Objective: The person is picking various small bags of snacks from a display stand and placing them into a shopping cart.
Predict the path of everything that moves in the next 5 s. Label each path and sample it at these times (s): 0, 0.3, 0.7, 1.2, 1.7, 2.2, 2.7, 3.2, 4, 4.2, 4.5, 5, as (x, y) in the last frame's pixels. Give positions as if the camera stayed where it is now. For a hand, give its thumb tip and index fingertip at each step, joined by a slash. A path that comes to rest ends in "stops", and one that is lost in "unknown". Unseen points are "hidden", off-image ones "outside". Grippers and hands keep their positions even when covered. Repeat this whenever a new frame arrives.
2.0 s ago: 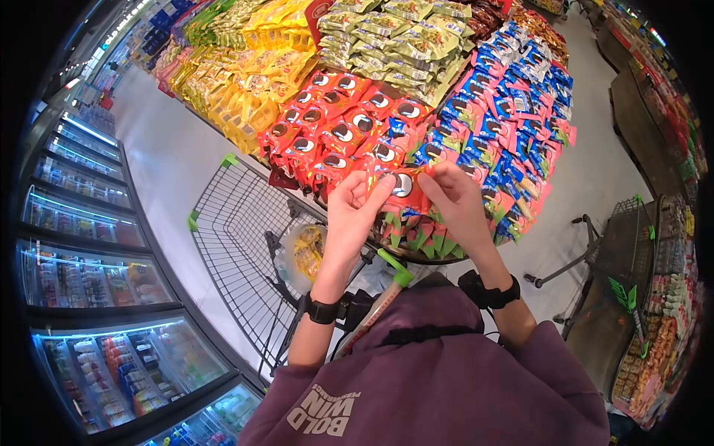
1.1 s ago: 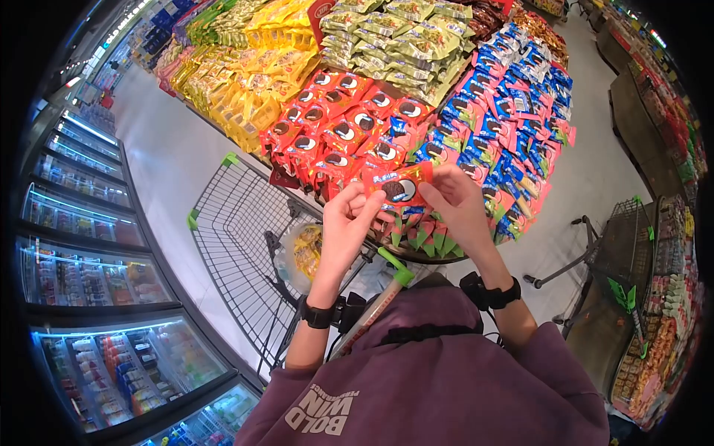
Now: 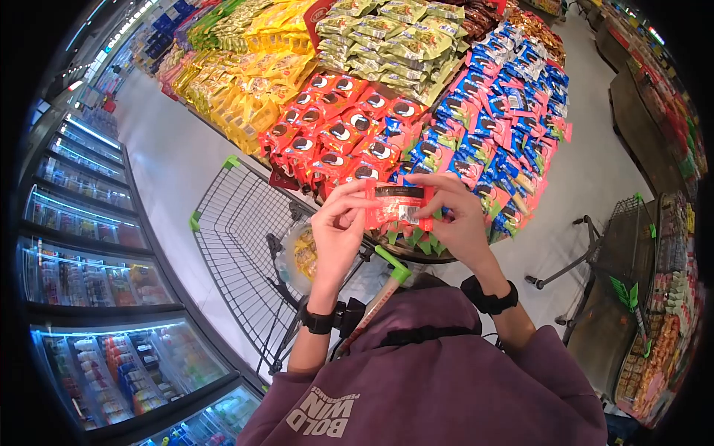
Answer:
red Oreo snack packet: (398, 205) (412, 202) (441, 177) (452, 178) (460, 178) (458, 176) (433, 181) (404, 202) (399, 186) (407, 182) stops
red Oreo snack packet: (406, 111) (406, 111) (406, 111) (406, 111) (406, 111) (406, 111) (406, 111) (375, 98) (440, 127) (439, 133) (438, 136) (448, 150)
left hand: (366, 207)/(376, 200) (389, 209)/(385, 189) (434, 191)/(419, 163) (447, 191)/(431, 164) (446, 182)/(436, 162) (460, 193)/(447, 173) (441, 190)/(431, 179) (410, 209)/(400, 200) (404, 192)/(395, 186) (411, 188)/(401, 181) (414, 187)/(404, 181) (414, 186)/(408, 178)
right hand: (425, 217)/(420, 215) (439, 214)/(434, 212) (463, 190)/(463, 188) (475, 190)/(474, 186) (480, 188)/(481, 180) (479, 161)/(477, 168) (475, 154)/(477, 137) (400, 108)/(400, 96) (469, 114)/(437, 107) (463, 130)/(436, 109) (460, 131)/(437, 106) (453, 120)/(432, 129)

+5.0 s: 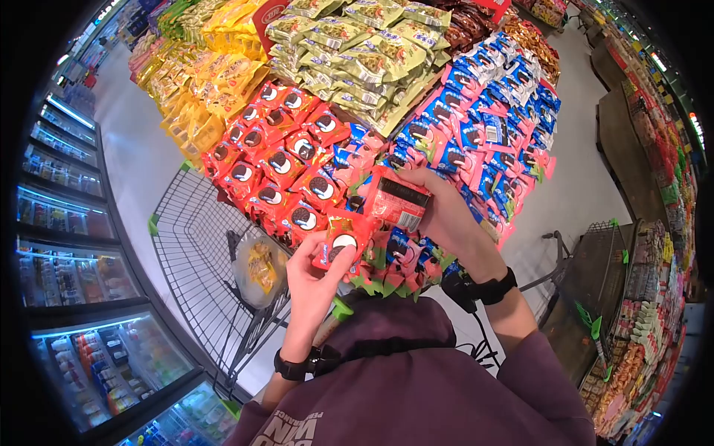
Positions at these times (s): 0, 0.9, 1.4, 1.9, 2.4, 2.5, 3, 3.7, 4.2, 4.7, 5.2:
red Oreo snack packet: (344, 241) (348, 253) (347, 250) (351, 269) (359, 270) (356, 271) (356, 242) (399, 264) (427, 266) (411, 275) (413, 298)
red Oreo snack packet: (397, 201) (393, 212) (400, 212) (413, 208) (415, 216) (407, 212) (412, 227) (427, 248) (433, 250) (415, 260) (413, 279)
left hand: (349, 249)/(345, 236) (362, 271)/(347, 247) (355, 268)/(339, 245) (339, 273)/(344, 274) (346, 277)/(346, 272) (352, 273)/(337, 260) (370, 253)/(353, 233) (413, 277)/(400, 243) (417, 282)/(397, 248) (411, 295)/(386, 257) (397, 312)/(392, 271)
right hand: (406, 171)/(378, 179) (400, 179)/(374, 189) (412, 177)/(382, 186) (431, 178)/(399, 183) (431, 187)/(400, 186) (427, 192)/(400, 184) (395, 256)/(407, 207) (435, 280)/(447, 216) (439, 274)/(440, 234) (419, 277)/(418, 243) (420, 307)/(412, 263)

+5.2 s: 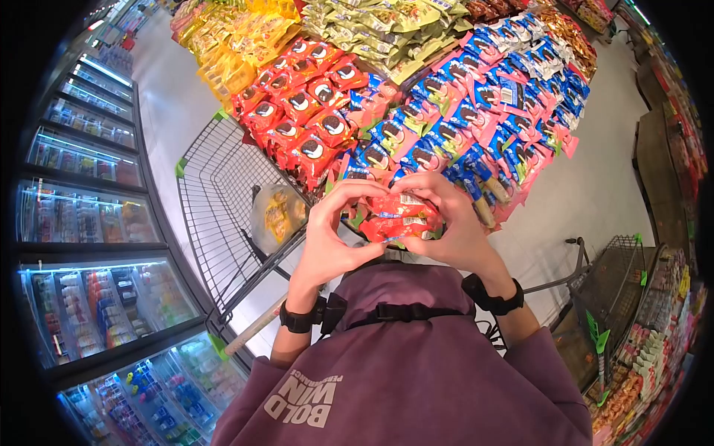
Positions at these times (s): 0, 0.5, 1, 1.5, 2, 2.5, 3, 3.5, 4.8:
red Oreo snack packet: (397, 225) (378, 224) (296, 242) (252, 218) (265, 211) (289, 212) (298, 210) (287, 204) (287, 204)
red Oreo snack packet: (399, 205) (379, 206) (298, 228) (253, 214) (264, 208) (288, 210) (297, 208) (287, 204) (287, 204)
wire shopping cart with green corners: (242, 212) (242, 212) (242, 212) (242, 212) (242, 212) (242, 212) (242, 212) (242, 212) (210, 215)
left hand: (381, 242)/(380, 194) (378, 248)/(364, 203) (299, 257)/(293, 224) (216, 230)/(217, 214) (253, 208)/(255, 207) (259, 221)/(259, 214) (258, 221)/(258, 212) (252, 226)/(252, 224) (280, 280)/(264, 251)
right hand: (404, 238)/(399, 185) (385, 242)/(384, 181) (301, 261)/(288, 214) (247, 231)/(257, 206) (267, 218)/(273, 206) (290, 208)/(291, 203) (298, 206)/(301, 200) (283, 202)/(286, 195) (283, 259)/(285, 246)

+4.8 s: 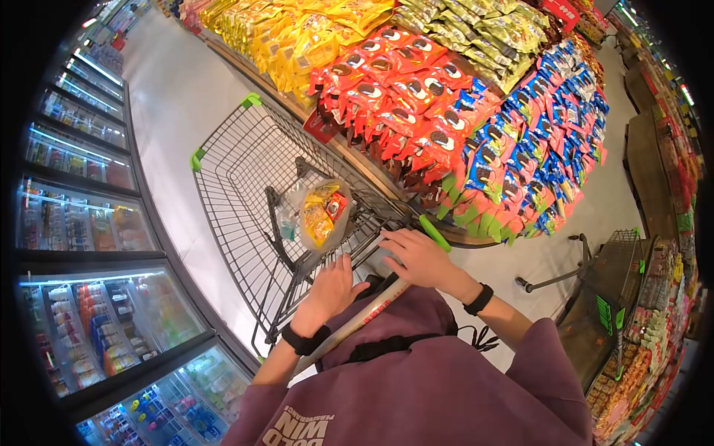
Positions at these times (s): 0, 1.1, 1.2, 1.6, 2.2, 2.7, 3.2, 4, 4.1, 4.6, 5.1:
blue, pink and green Oreo packet: (481, 181) (481, 181) (481, 181) (481, 181) (481, 181) (481, 181) (482, 180) (491, 167) (497, 170) (507, 165) (514, 182)
wire shopping cart with green corners: (284, 210) (316, 193) (320, 194) (332, 192) (343, 202) (330, 200) stops
left hand: (370, 285)/(344, 254) (397, 299)/(370, 227) (403, 300)/(374, 224) (406, 299)/(380, 223) (300, 131)/(297, 132) (466, 99)/(463, 90) (497, 184)/(492, 158) (513, 177)/(508, 153) (523, 173)/(511, 144) (537, 164)/(523, 146) (521, 165)/(519, 168)
right hand: (387, 260)/(386, 246) (430, 282)/(419, 273) (438, 280)/(426, 271) (451, 274)/(436, 271) (446, 280)/(432, 269) (520, 247)/(510, 241) (523, 199)/(522, 183) (514, 186)/(518, 155) (527, 189)/(529, 157) (555, 162)/(554, 145) (556, 163)/(546, 160)

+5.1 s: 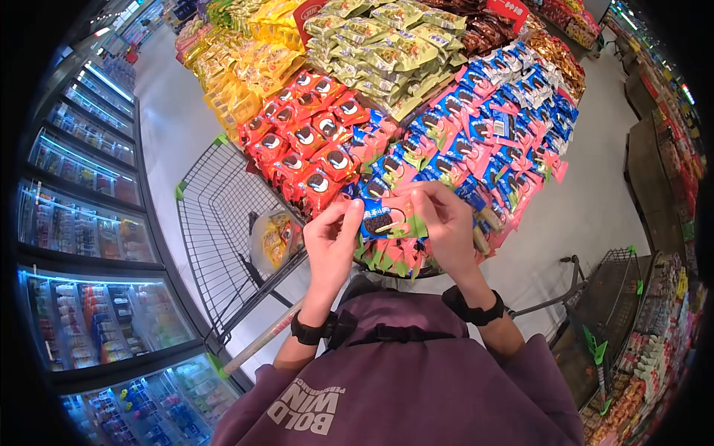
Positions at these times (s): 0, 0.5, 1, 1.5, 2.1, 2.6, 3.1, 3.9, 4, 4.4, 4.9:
blue, pink and green Oreo packet: (389, 217) (372, 215) (381, 198) (387, 204) (399, 216) (399, 229) (396, 216) (397, 205) (394, 205) (389, 209) (389, 214)
left hand: (356, 204)/(364, 206) (331, 200)/(348, 207) (352, 215)/(363, 231) (357, 216)/(365, 223) (395, 232)/(388, 214) (387, 234)/(391, 215) (392, 224)/(386, 206) (369, 230)/(379, 203) (365, 227)/(364, 193) (381, 227)/(362, 193) (388, 231)/(373, 206)
right hand: (414, 195)/(404, 192) (395, 212)/(401, 215) (409, 199)/(404, 212) (419, 206)/(412, 220) (410, 226)/(410, 207) (405, 238)/(409, 216) (400, 233)/(408, 191) (404, 219)/(405, 198) (406, 218)/(406, 197) (398, 224)/(401, 202) (400, 225)/(404, 201)

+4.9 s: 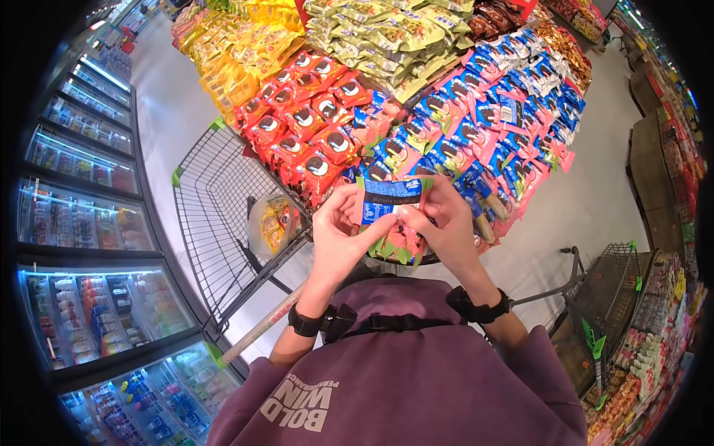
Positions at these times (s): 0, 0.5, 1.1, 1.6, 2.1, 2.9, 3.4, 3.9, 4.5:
blue, pink and green Oreo packet: (392, 200) (393, 202) (391, 197) (396, 199) (399, 198) (356, 200) stops
blue Oreo snack packet: hidden hidden (502, 201) (502, 201) (502, 201) (502, 201) (502, 201) (497, 194) (444, 202)
left hand: (392, 218)/(376, 191) (392, 219)/(380, 191) (376, 211)/(383, 207) (386, 209)/(387, 207) (389, 207)/(392, 202) (371, 216)/(380, 214) (373, 217)/(380, 211) (390, 214)/(397, 209) (430, 216)/(429, 196)
right hand: (405, 211)/(408, 186) (404, 215)/(413, 181) (402, 215)/(402, 192) (408, 210)/(403, 196) (403, 221)/(418, 200) (415, 134)/(427, 112) (478, 173)/(480, 168) (478, 226)/(487, 212) (451, 213)/(445, 201)

